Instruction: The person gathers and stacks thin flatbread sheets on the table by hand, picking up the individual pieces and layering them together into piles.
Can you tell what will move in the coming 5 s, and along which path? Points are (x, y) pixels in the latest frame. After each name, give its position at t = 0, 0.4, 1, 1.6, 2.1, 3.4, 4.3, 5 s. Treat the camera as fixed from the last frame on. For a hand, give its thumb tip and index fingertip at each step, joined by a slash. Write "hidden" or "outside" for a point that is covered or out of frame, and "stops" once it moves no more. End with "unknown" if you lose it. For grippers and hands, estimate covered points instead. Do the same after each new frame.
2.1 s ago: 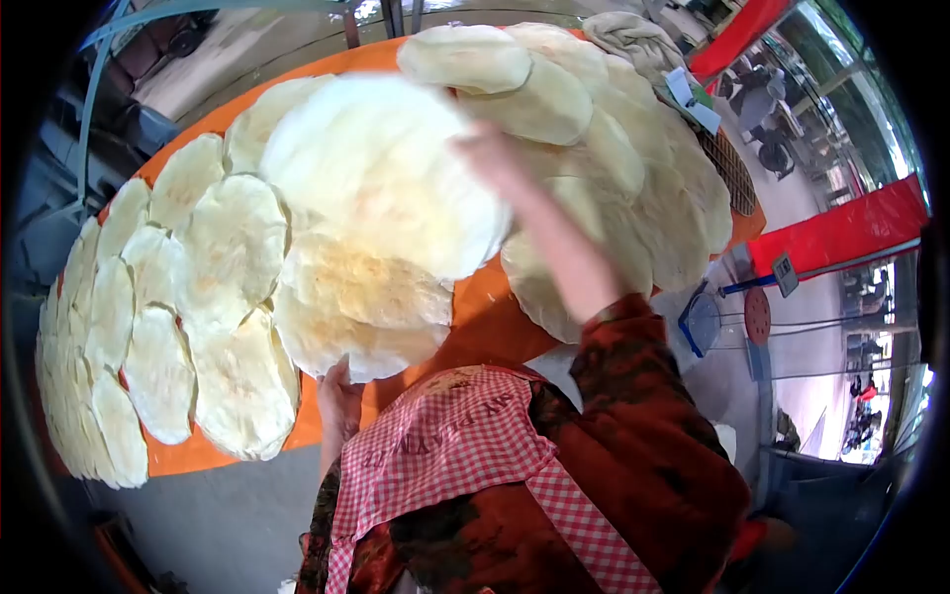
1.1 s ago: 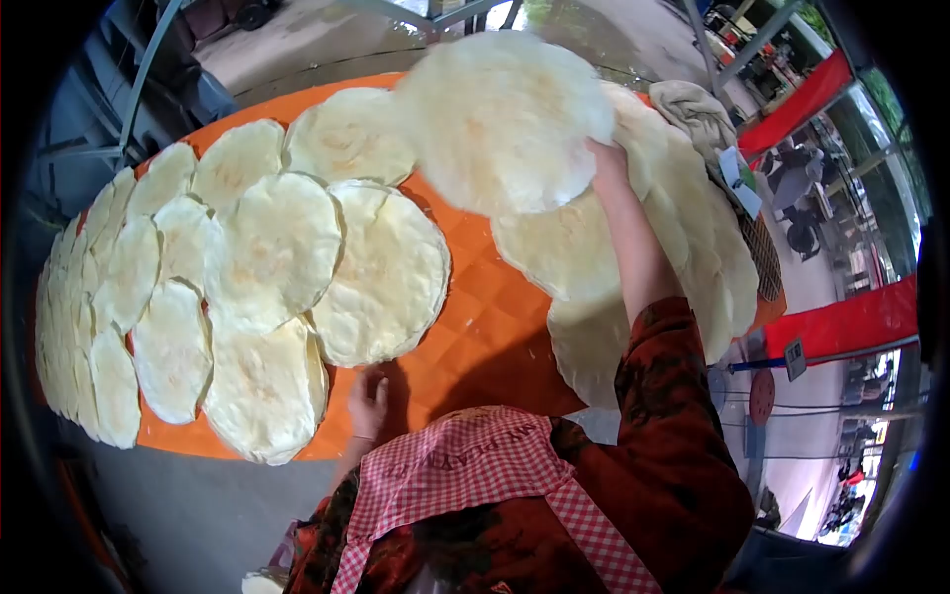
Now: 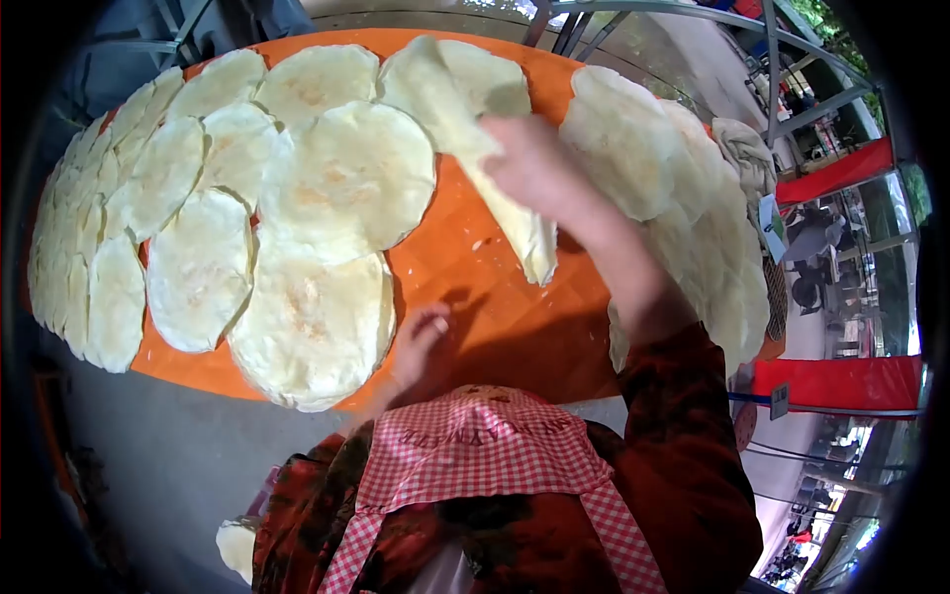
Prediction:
thin round flatbread stack: (478, 156) (410, 259) (436, 255) (422, 252) (424, 248) (431, 247) (418, 245) (383, 265)
thin round flatbread sheet: hidden hidden hidden hidden hidden (610, 50) (569, 93) (569, 93)
left hand: (443, 323)/(445, 313) (362, 293)/(400, 286) (375, 294)/(408, 285) (375, 287)/(398, 285) (385, 298)/(400, 291) (403, 323)/(396, 304) (394, 296)/(397, 284) (321, 308)/(319, 302)
right hand: (490, 160)/(481, 142) (393, 338)/(401, 303) (407, 316)/(417, 304) (411, 327)/(410, 296) (428, 317)/(420, 302) (648, 42)/(650, 36) (414, 310)/(413, 279) (563, 194)/(554, 189)

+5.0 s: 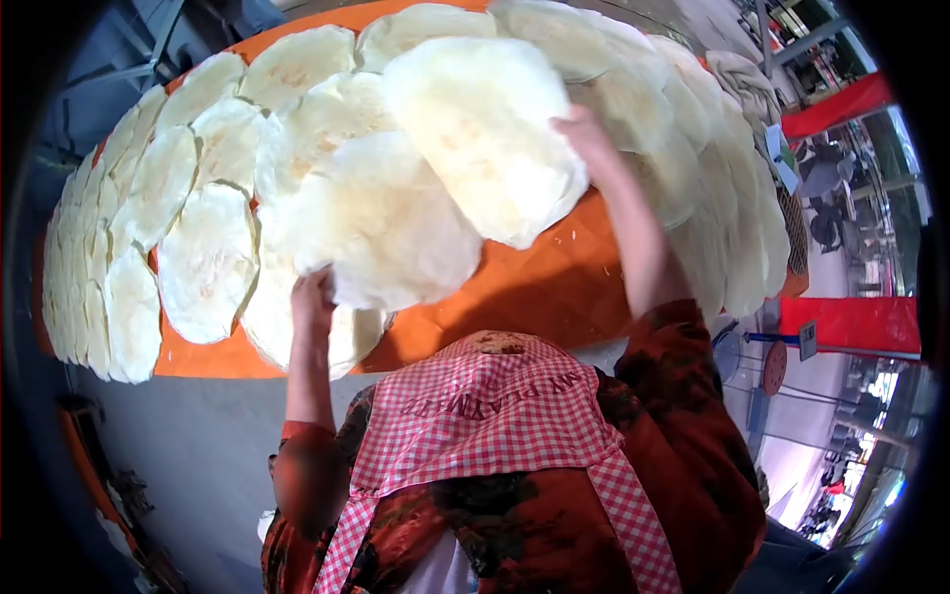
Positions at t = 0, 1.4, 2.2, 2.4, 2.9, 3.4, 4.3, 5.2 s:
thin round flatbread stack: (383, 223) (474, 155) (576, 151) stops
thin round flatbread sheet: (487, 137) (629, 144) (629, 144) (629, 144) hidden hidden hidden hidden
thin round flatbread stack: (420, 27) (420, 27) (439, 38) (431, 35) (248, 100) (259, 243) (276, 244) (273, 242)
left hand: (325, 272)/(323, 267) (346, 184)/(357, 154) (459, 256)/(459, 244) (455, 257)/(456, 246) (254, 213)/(286, 185) (229, 269)/(267, 240) (299, 307)/(290, 283) (245, 294)/(271, 276)
right hand: (549, 121)/(540, 118) (542, 114)/(536, 112) (482, 66)/(488, 73) (462, 45)/(467, 39) (260, 154)/(263, 142) (318, 311)/(288, 264) (321, 280)/(315, 262) (310, 290)/(308, 268)

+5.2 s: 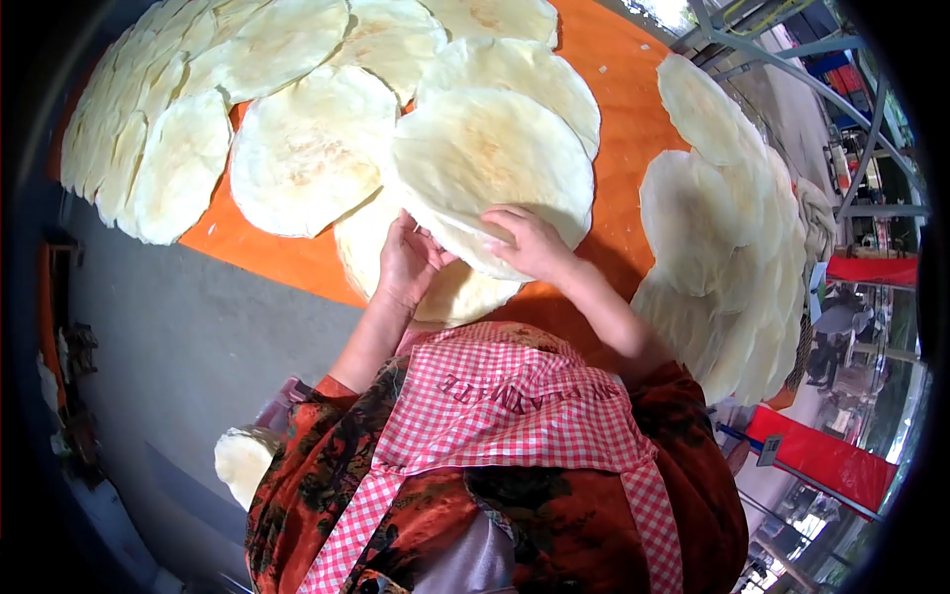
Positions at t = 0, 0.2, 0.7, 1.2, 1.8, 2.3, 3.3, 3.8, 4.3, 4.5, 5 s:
thin round flatbread stack: (490, 175) (486, 174) (480, 171) (491, 194) (509, 185) (500, 176) (503, 183) (492, 174) (489, 178) (492, 178) (496, 171)
thin round flatbread sheet: hidden hidden hidden (516, 114) (686, 173) (686, 173) hidden hidden hidden hidden hidden
left hand: (401, 208)/(436, 202) (402, 201)/(436, 198) (435, 200)/(434, 197) (433, 226)/(422, 207) (432, 219)/(445, 211) (469, 220)/(455, 198) (422, 231)/(441, 217) (427, 205)/(460, 195) (472, 240)/(461, 212) (471, 240)/(464, 219) (479, 229)/(483, 224)
right hand: (490, 240)/(490, 217) (475, 228)/(476, 206) (449, 225)/(464, 203) (553, 151)/(550, 157) (632, 197)/(632, 189) (495, 225)/(497, 223) (562, 163)/(566, 143) (493, 221)/(482, 206) (504, 209)/(508, 208) (502, 223)/(505, 219) (496, 234)/(504, 234)

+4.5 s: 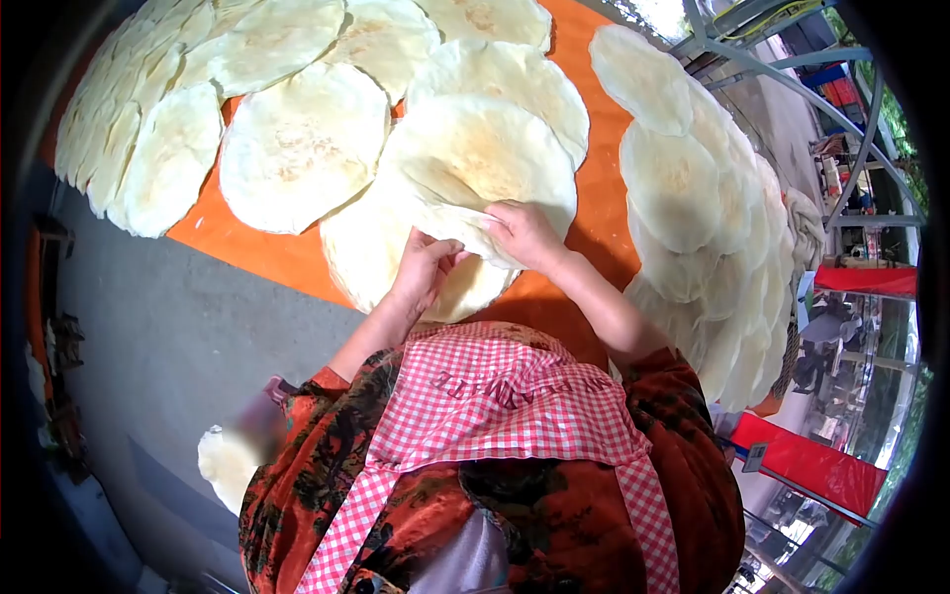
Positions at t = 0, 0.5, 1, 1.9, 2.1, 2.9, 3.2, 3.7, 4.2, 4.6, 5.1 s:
thin round flatbread stack: (478, 178) (481, 172) (481, 187) (468, 223) (476, 221) (594, 177) (676, 195) (639, 232) (638, 221) stops
thin round flatbread sheet: hidden hidden hidden (628, 238) (657, 234) hidden hidden hidden hidden hidden hidden
thin round flatbread stack: (389, 257) (389, 257) (389, 257) (389, 257) (389, 257) (389, 257) (389, 257) (389, 257) (429, 241) (445, 243) (371, 180)
left hand: (455, 240)/(448, 219) (463, 229)/(468, 224) (436, 234)/(436, 227) (391, 219)/(390, 201) (392, 213)/(400, 206) (421, 214)/(445, 209) (366, 270)/(383, 268) (370, 313)/(380, 310) (371, 274)/(381, 271) (287, 247)/(301, 240) (295, 178)/(349, 182)
right hand: (486, 224)/(490, 220) (481, 234)/(488, 234) (494, 202)/(499, 208) (684, 259)/(686, 253) (709, 245)/(709, 237) (689, 220)/(687, 202) (716, 283)/(719, 275) (670, 295)/(676, 291) (496, 260)/(506, 258) (592, 140)/(584, 125) (325, 249)/(342, 203)

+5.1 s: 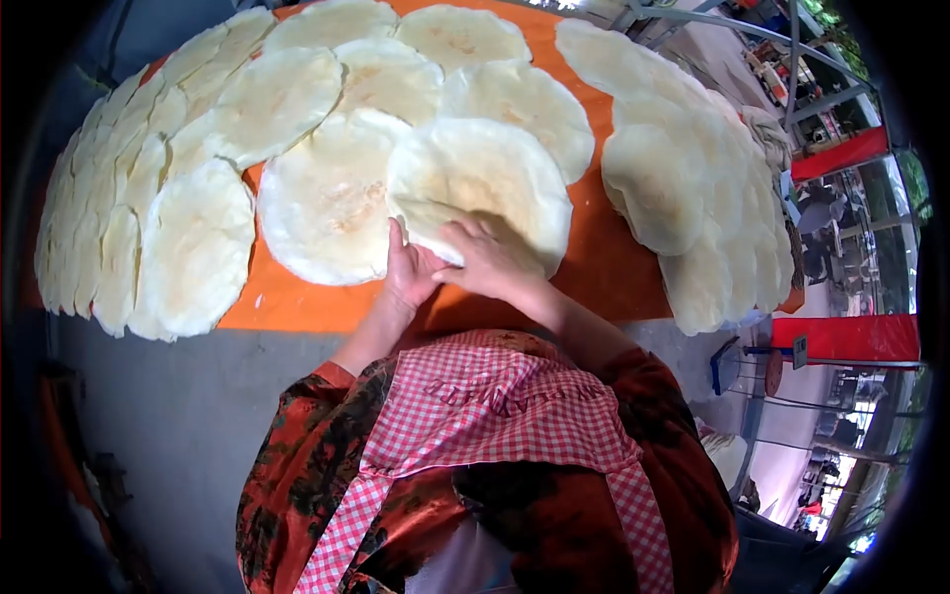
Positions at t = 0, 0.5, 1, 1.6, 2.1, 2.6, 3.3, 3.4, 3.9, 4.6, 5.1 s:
thin round flatbread stack: (479, 198) (478, 197) (488, 194) (493, 203) (468, 205) (463, 194) (406, 214) (408, 220) (417, 214) (527, 57) (590, 82)
thin round flatbread sheet: hidden hidden hidden hidden hidden hidden (526, 164) (538, 173) (616, 117) (632, 150) (632, 150)
left hand: (392, 216)/(442, 208) (426, 222)/(446, 219) (445, 226)/(444, 221) (438, 246)/(430, 233) (381, 226)/(403, 220) (403, 215)/(415, 212) (339, 239)/(338, 229) (340, 243)/(341, 232) (368, 230)/(370, 218) (446, 218)/(445, 214) (476, 262)/(474, 248)
right hand: (443, 273)/(447, 227) (467, 244)/(466, 226) (479, 234)/(475, 246) (481, 220)/(479, 223) (686, 307)/(692, 304) (431, 233)/(431, 223) (610, 143)/(613, 153) (621, 151)/(621, 152) (679, 100)/(689, 91) (638, 43)/(629, 30) (575, 162)/(579, 166)

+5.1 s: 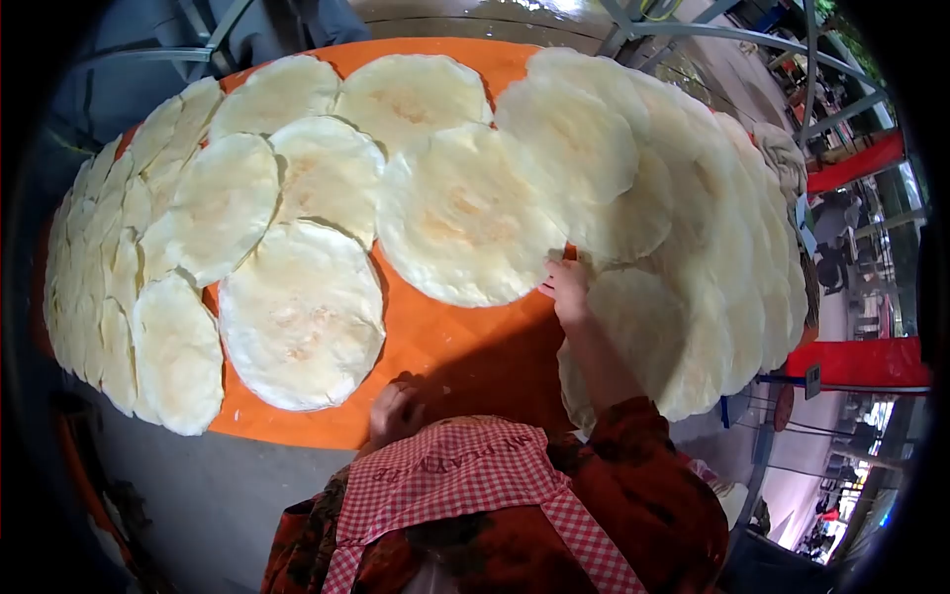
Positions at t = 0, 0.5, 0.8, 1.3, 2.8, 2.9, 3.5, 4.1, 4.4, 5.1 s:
thin round flatbread stack: (472, 215) (463, 170) (385, 291) (392, 320) (416, 321) (415, 317) (327, 335) (340, 339) (343, 325) (563, 224)
thin round flatbread sheet: hidden hidden hidden hidden hidden hidden (492, 266) (502, 79) stops
left hand: (418, 402)/(414, 392) (398, 394)/(397, 388) (273, 351)/(316, 330) (310, 358)/(335, 344) (367, 362)/(363, 345) (365, 358)/(363, 346) (246, 351)/(247, 342) (283, 400)/(279, 378) (273, 347)/(271, 324) (431, 377)/(431, 371)
right hand: (542, 258)/(548, 259) (453, 147)/(455, 124) (343, 399)/(331, 369) (340, 371)/(344, 340) (387, 361)/(377, 341) (391, 351)/(379, 334) (529, 193)/(522, 195) (552, 134)/(552, 133) (336, 407)/(316, 350) (582, 217)/(582, 214)

